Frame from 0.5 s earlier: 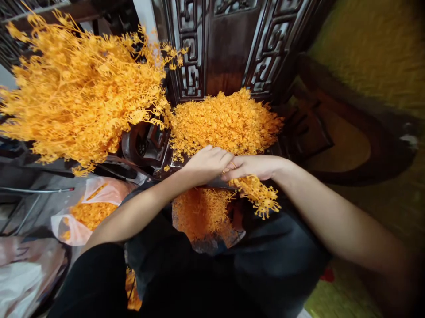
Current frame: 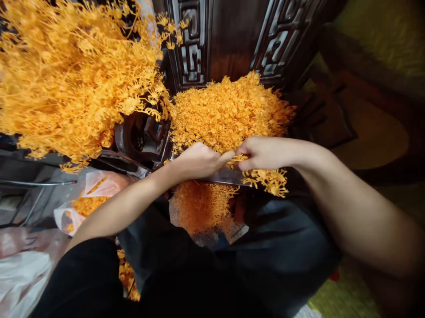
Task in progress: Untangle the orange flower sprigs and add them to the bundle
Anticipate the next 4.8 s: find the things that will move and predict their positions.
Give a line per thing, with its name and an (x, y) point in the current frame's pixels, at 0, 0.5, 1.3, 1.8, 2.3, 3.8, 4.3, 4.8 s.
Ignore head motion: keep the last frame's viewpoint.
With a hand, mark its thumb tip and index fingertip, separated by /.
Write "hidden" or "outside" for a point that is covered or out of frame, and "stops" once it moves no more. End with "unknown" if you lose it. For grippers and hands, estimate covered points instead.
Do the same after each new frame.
orange flower sprig: (261, 176) (235, 158) (229, 140) (240, 140) (231, 141) (237, 153) (229, 149) (224, 140)
left hand: (226, 164)/(229, 157) (228, 146)/(219, 162) (213, 154)/(212, 162) (226, 142)/(223, 153) (215, 151)/(212, 161) (219, 156)/(210, 168) (214, 151)/(207, 161) (204, 149)/(203, 160)
right hand: (240, 169)/(248, 169) (226, 149)/(224, 146) (231, 139)/(242, 84) (228, 109)/(227, 111) unknown

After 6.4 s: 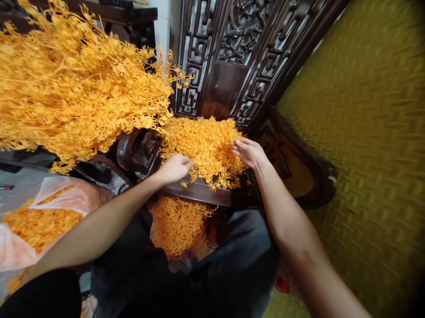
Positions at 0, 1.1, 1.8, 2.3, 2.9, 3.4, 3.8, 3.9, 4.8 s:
orange flower sprig: (209, 162) (219, 158) (217, 164) (218, 161) (218, 158) (216, 160) stops
left hand: (192, 164)/(191, 173) (207, 157)/(203, 167) (209, 167)/(202, 176) (208, 164)/(204, 174) (206, 158)/(202, 168) (207, 163)/(200, 173) (201, 165)/(197, 175) (201, 168)/(195, 177) (202, 164)/(195, 174)
right hand: (234, 141)/(237, 141) (227, 135)/(226, 133) (217, 151)/(212, 147) (225, 145)/(219, 140) (226, 128)/(230, 139) (231, 122)/(233, 135) (231, 130)/(233, 135) (234, 124)/(226, 132) (228, 143)/(223, 142)

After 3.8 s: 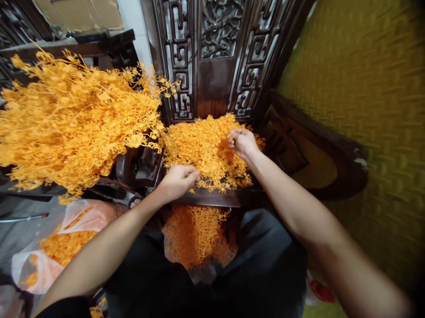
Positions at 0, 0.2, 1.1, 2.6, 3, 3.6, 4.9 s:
left hand: (200, 174)/(197, 184) (200, 176)/(196, 186) (198, 174)/(194, 184) (195, 166)/(194, 174) (200, 162)/(199, 172) (199, 165)/(198, 177) (194, 167)/(194, 178)
right hand: (229, 128)/(232, 133) (229, 122)/(225, 131) (226, 145)/(220, 144) (241, 129)/(231, 133) unknown

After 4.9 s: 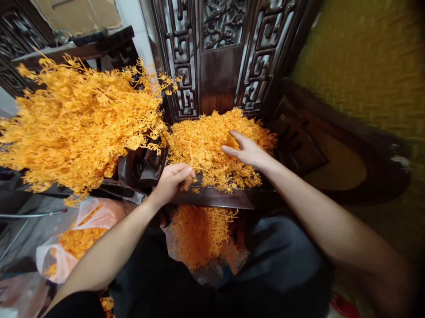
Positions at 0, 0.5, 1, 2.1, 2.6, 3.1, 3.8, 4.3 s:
orange flower sprig: (207, 165) (208, 167) (199, 168) (215, 163) (222, 161) (215, 161) (211, 166) (209, 168)
left hand: (194, 168)/(195, 179) (197, 169)/(193, 181) (187, 165)/(188, 176) (208, 168)/(210, 177) (218, 161)/(215, 171) (207, 160)/(207, 170) (207, 165)/(206, 175) (201, 163)/(201, 172)
right hand: (223, 146)/(225, 136) (219, 159)/(217, 155) (228, 149)/(227, 134) (219, 154)/(215, 150) (221, 158)/(227, 153) (236, 148)/(239, 140) (212, 162)/(211, 162) (231, 146)/(230, 135)

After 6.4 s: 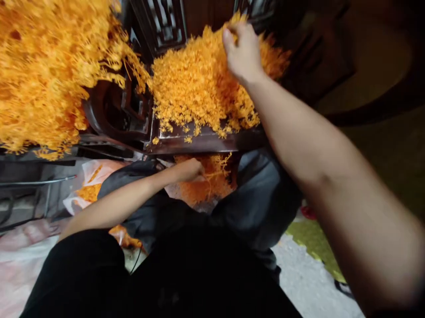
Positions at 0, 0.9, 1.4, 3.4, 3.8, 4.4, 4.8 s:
orange flower sprig: hidden hidden hidden hidden hidden (180, 61) (181, 93)

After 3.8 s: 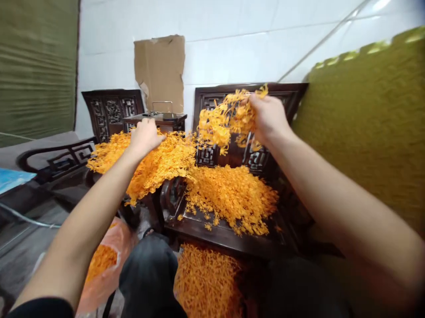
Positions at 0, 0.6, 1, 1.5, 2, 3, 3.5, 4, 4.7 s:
orange flower sprig: (227, 119) (240, 187) (242, 198) (229, 191) (241, 177) (217, 157) (186, 151) (158, 145) (243, 210)
left hand: (171, 136)/(157, 124) (225, 175)/(229, 170) (234, 175)/(230, 176) (228, 188)/(224, 183) (233, 168)/(230, 175) (204, 135)/(202, 139) unknown
right hand: (249, 92)/(235, 104) (257, 171)/(256, 178) (263, 208)/(256, 207) (243, 183)/(243, 176) (249, 183)/(253, 165) (241, 191)/(248, 200) (262, 193)/(277, 210) (263, 186)/(263, 187) (249, 201)/(242, 197)

